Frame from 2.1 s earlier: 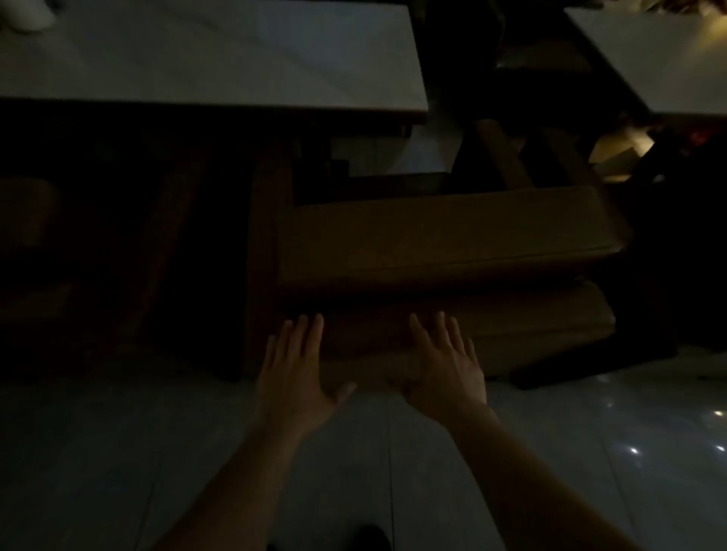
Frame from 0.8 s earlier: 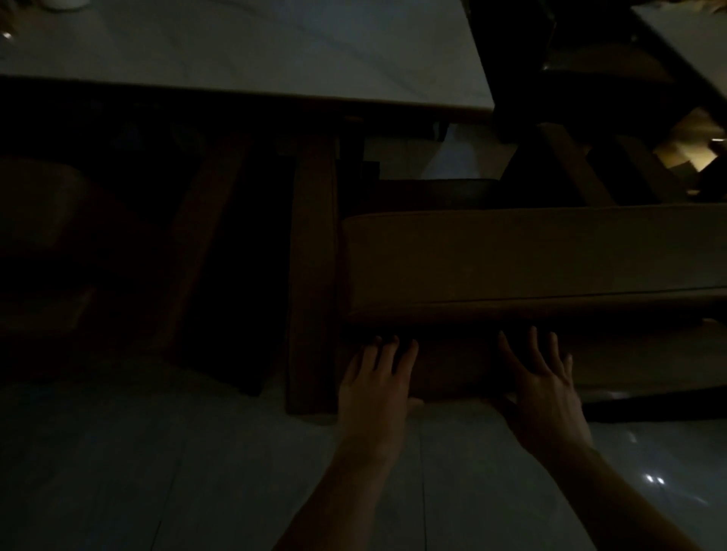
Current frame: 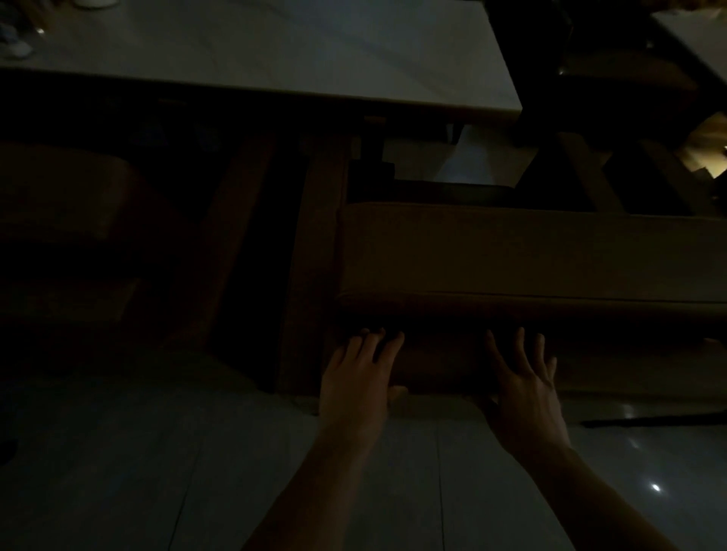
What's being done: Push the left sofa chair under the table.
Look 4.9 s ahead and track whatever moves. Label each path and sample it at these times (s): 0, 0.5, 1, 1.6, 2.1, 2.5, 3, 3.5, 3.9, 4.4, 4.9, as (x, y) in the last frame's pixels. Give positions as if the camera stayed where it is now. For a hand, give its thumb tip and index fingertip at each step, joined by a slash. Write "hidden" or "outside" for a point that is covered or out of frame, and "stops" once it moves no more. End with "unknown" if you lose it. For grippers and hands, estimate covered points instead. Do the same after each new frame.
brown leather sofa chair: (534, 284) (533, 291) (524, 262) (654, 275) stops
brown leather sofa chair: (676, 182) (676, 182) (676, 182) (676, 182) (676, 182) (676, 182) (676, 182) (676, 182) (676, 182) outside outside
left hand: (403, 390)/(396, 336) (398, 394)/(391, 337) (395, 356)/(388, 301) (451, 394)/(422, 309) outside unknown
right hand: (468, 392)/(491, 331) (469, 393)/(488, 333) (460, 365)/(481, 306) (515, 422)/(549, 330) outside unknown

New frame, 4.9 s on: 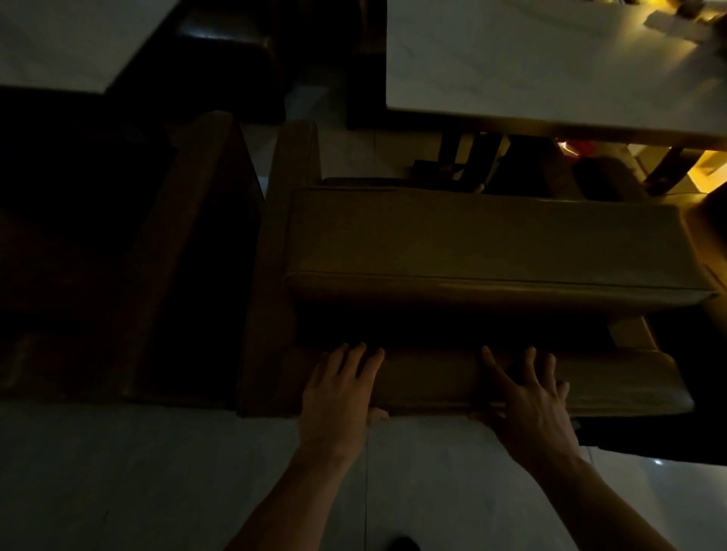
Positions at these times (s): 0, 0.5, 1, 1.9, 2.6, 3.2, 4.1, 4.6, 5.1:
brown leather sofa chair: (488, 270) (467, 269) (453, 263) (347, 270) stops
brown leather sofa chair: (707, 239) (707, 239) (707, 239) (707, 239) (707, 239) (707, 239) outside outside outside
left hand: (390, 408)/(380, 345) (346, 410)/(336, 349) (340, 410)/(333, 347) outside/(654, 409) outside outside outside outside outside
right hand: (469, 411)/(490, 344) (427, 408)/(452, 346) (420, 413)/(447, 349) outside outside outside outside outside outside

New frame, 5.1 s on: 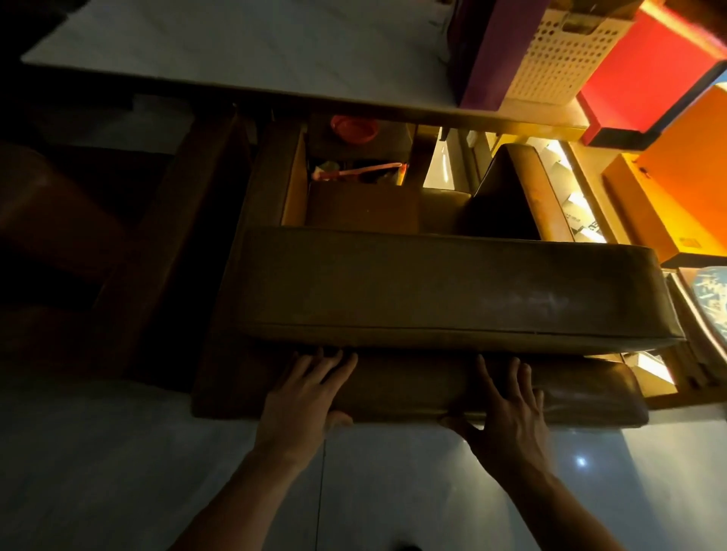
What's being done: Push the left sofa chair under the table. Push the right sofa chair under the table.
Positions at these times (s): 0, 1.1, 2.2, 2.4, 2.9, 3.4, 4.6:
brown leather sofa chair: (74, 233) (74, 233) (74, 233) (74, 233) (74, 233) (74, 233) (85, 210)
brown leather sofa chair: (449, 301) (438, 273) (472, 259) stops
left hand: (351, 431)/(351, 360) (353, 355)/(353, 298) (22, 413)/(5, 308) outside outside outside outside
right hand: (443, 411)/(482, 354) (434, 355)/(472, 300) (183, 435)/(241, 337) outside/(53, 340) outside outside outside

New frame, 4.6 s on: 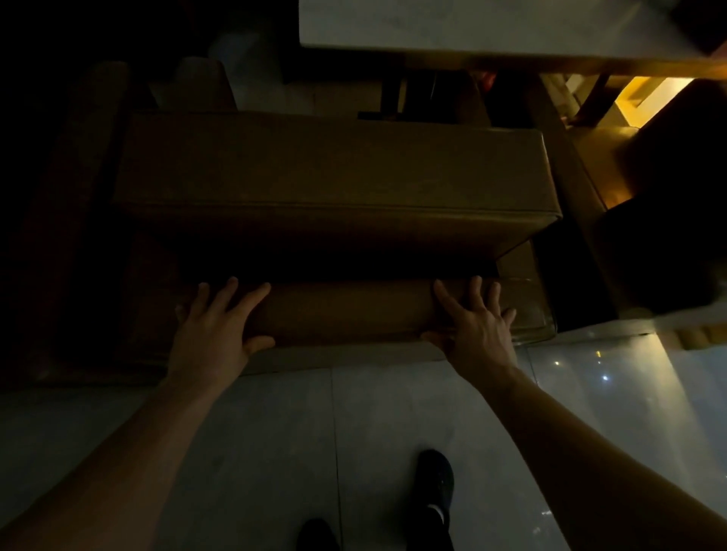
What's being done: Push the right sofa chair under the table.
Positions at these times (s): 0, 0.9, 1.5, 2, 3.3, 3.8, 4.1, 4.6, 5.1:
brown leather sofa chair: (40, 216) (40, 216) (40, 216) (40, 216) outside outside outside outside outside
brown leather sofa chair: (335, 199) (351, 201) outside stops
left hand: (272, 339)/(263, 285) (288, 341)/(276, 287) (237, 302)/(205, 233) outside outside outside outside outside outside
right hand: (423, 330)/(441, 277) (439, 327)/(455, 274) (331, 315)/(354, 247) outside outside outside outside outside outside

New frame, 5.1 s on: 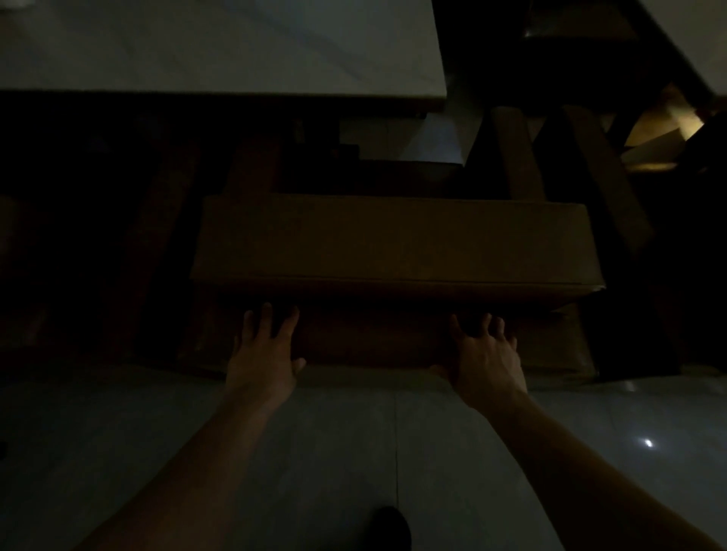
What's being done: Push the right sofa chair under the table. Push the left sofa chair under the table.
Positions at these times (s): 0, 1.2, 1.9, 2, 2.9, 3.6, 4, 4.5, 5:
brown leather sofa chair: (398, 264) (422, 257) stops
brown leather sofa chair: (68, 250) (68, 250) (68, 250) (68, 250) (64, 257) (89, 235) stops
left hand: (306, 355)/(292, 304) outside outside outside outside outside outside outside (217, 397)/(223, 317)
right hand: (429, 364)/(453, 309) outside/(62, 344) outside outside outside outside outside outside/(57, 513) (301, 456)/(357, 385)

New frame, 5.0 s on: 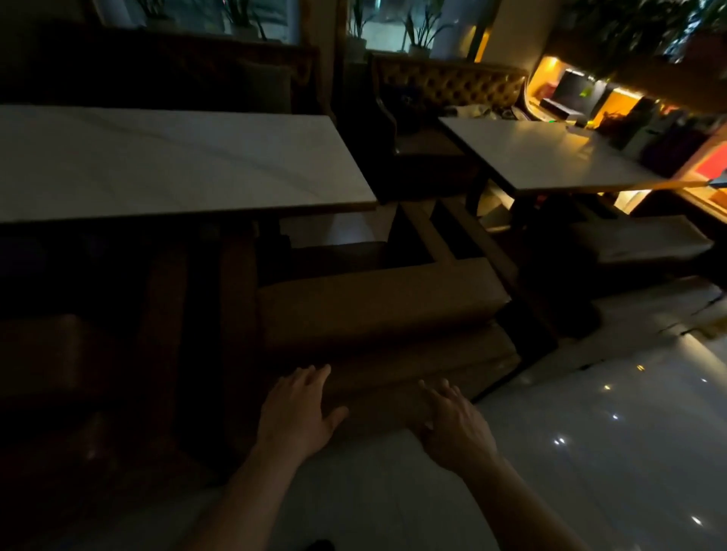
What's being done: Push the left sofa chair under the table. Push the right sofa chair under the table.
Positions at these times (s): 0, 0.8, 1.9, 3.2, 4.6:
brown leather sofa chair: (381, 318) (399, 320) (397, 325) (372, 317) (372, 317)
left hand: (350, 402)/(329, 357) (344, 389)/(325, 351) (333, 396)/(319, 363) (386, 390)/(355, 356) (711, 315)/(672, 285)
right hand: (408, 425)/(421, 376) (407, 377)/(411, 338) (401, 374)/(408, 344) (430, 395)/(425, 366) outside

